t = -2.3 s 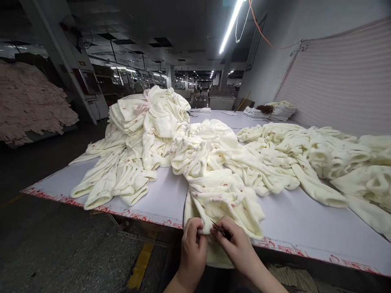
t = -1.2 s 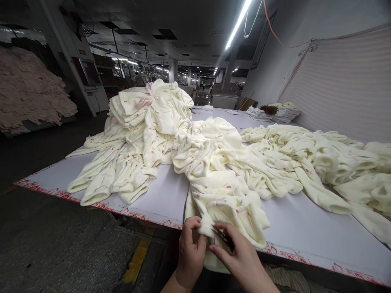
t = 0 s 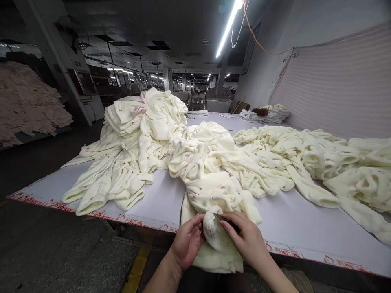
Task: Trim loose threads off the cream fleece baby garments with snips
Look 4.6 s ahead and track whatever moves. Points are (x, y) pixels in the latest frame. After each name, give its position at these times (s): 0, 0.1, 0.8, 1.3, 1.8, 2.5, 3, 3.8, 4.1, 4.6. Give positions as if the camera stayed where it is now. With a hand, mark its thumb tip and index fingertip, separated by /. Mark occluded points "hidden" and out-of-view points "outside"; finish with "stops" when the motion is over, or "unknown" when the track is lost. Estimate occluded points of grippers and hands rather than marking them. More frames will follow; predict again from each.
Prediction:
small metal thread snips: (225, 219) (229, 224) (229, 226) (227, 220) (234, 242) (231, 247) (264, 255) (218, 236) (222, 228) (218, 229)
left hand: (201, 215)/(213, 214) (200, 212)/(214, 214) (199, 207)/(215, 210) (199, 205)/(216, 210) (221, 200)/(228, 201) (210, 208)/(214, 204) (185, 249)/(181, 242) (209, 236)/(208, 222) (211, 236)/(207, 222) (201, 229)/(201, 223)
right hand: (224, 222)/(221, 218) (225, 226)/(222, 221) (226, 227)/(224, 220) (223, 221)/(220, 219) (222, 241)/(222, 235) (226, 244)/(225, 244) (251, 258)/(257, 276) (208, 235)/(205, 234) (215, 227)/(212, 234) (218, 230)/(215, 223)

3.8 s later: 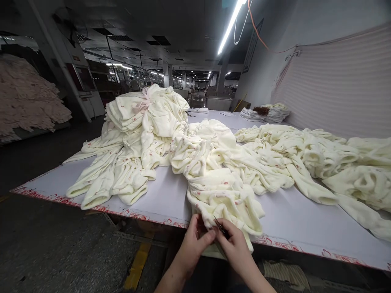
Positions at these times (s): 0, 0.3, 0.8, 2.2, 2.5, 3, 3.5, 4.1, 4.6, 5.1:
small metal thread snips: (222, 229) (225, 221) (221, 222) (222, 223) (235, 223) (229, 221) (231, 216) (231, 214) (231, 206) (229, 210)
bunch of cream fleece garments with pink prints: (220, 194) (219, 192) (219, 191) (220, 191) (220, 192) (222, 189) (223, 185) stops
left hand: (213, 228)/(211, 215) (214, 229)/(210, 216) (204, 222)/(204, 217) (206, 211)/(216, 207) (217, 195)/(226, 194) (204, 206)/(206, 207) (213, 216)/(211, 211) (213, 213)/(210, 209) (212, 211)/(216, 216) (207, 205)/(216, 203)
right hand: (212, 228)/(209, 227) (218, 220)/(215, 227) (221, 223)/(218, 216) (222, 222)/(219, 216) (232, 224)/(228, 221) (222, 221)/(216, 220) (233, 220)/(225, 213) (224, 215)/(219, 208) (233, 210)/(227, 206) (226, 210)/(221, 207)

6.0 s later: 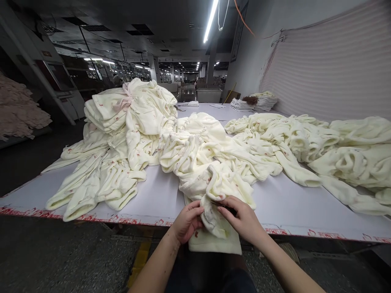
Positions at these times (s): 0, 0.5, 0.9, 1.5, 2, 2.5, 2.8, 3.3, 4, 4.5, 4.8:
small metal thread snips: (224, 207) (212, 236) (221, 217) (210, 227) (216, 221) (215, 219) (213, 213) (215, 216) (221, 208) (219, 229) (219, 213)
left hand: (205, 206)/(211, 201) (201, 197)/(203, 193) (210, 237)/(206, 227) (197, 228)/(197, 219) (198, 224)/(195, 213) (193, 213)/(200, 212) (194, 210)/(201, 207) (195, 208)/(204, 209) (199, 191)/(212, 197) (196, 184)/(203, 186) (205, 250)/(201, 243)
right hand: (220, 207)/(215, 204) (215, 240)/(209, 236) (216, 217)/(217, 221) (208, 228)/(205, 219) (214, 224)/(208, 214) (214, 223)/(211, 215) (215, 216)/(209, 211) (214, 217)/(209, 210) (222, 211)/(218, 205) (217, 230)/(212, 230) (213, 214)/(210, 209)

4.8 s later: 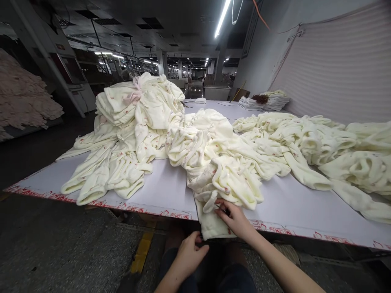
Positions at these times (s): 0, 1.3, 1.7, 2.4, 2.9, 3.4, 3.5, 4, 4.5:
small metal thread snips: (224, 209) (221, 223) (218, 199) (222, 210) (220, 209) (211, 215) (208, 213) (257, 203) (290, 200)
bunch of cream fleece garments with pink prints: (220, 177) (217, 176) (218, 175) (218, 175) (219, 178) (217, 182) (216, 181) (224, 177) (196, 168)
left hand: (208, 243)/(204, 236) (207, 221)/(205, 216) (201, 210)/(203, 214) (199, 206)/(206, 208) (207, 219)/(209, 216) (195, 214)/(190, 214) (196, 215)/(191, 214) (195, 181)/(194, 174) (213, 182)/(207, 184)
right hand: (217, 209)/(214, 205) (224, 227)/(216, 221) (220, 202)/(217, 199) (219, 209)/(216, 210) (216, 211)/(213, 203) (208, 217)/(205, 211) (208, 214)/(204, 213) (254, 202)/(249, 197) (286, 198)/(284, 198)

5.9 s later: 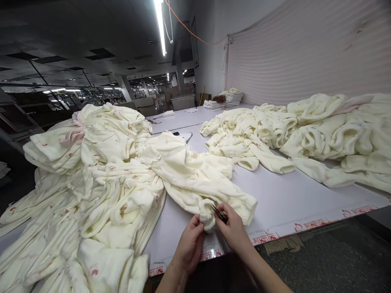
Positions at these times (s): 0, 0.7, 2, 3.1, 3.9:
small metal thread snips: (220, 214) (223, 218) (242, 209) (243, 226) (245, 206)
cream fleece garment with elastic cuffs: (192, 179) (195, 178) (199, 174) (198, 177) (191, 177)
left hand: (207, 222)/(209, 216) (209, 223)/(214, 215) (226, 214)/(233, 208) (222, 217)/(225, 215) (229, 215)/(230, 213)
right hand: (215, 214)/(215, 214) (220, 218)/(216, 216) (238, 207)/(240, 211) (237, 229)/(229, 219) (243, 208)/(238, 198)

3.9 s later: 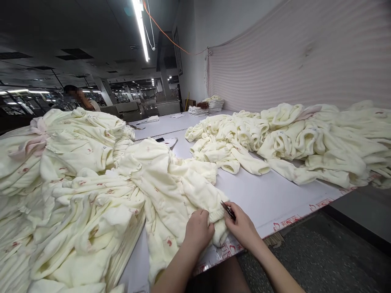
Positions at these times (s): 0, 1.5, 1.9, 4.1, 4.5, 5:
small metal thread snips: (229, 212) (185, 237) (206, 229) (199, 228) (202, 233) (195, 241)
cream fleece garment with elastic cuffs: (174, 187) (156, 198) (158, 196) (160, 193) (159, 194) (158, 190)
left hand: (214, 224)/(215, 221) (168, 245)/(175, 232) (150, 250)/(158, 236) unknown
right hand: (227, 214)/(222, 204) (185, 242)/(181, 233) (201, 234)/(199, 231) (191, 230)/(190, 230) (196, 232)/(197, 230) (190, 244)/(188, 238)

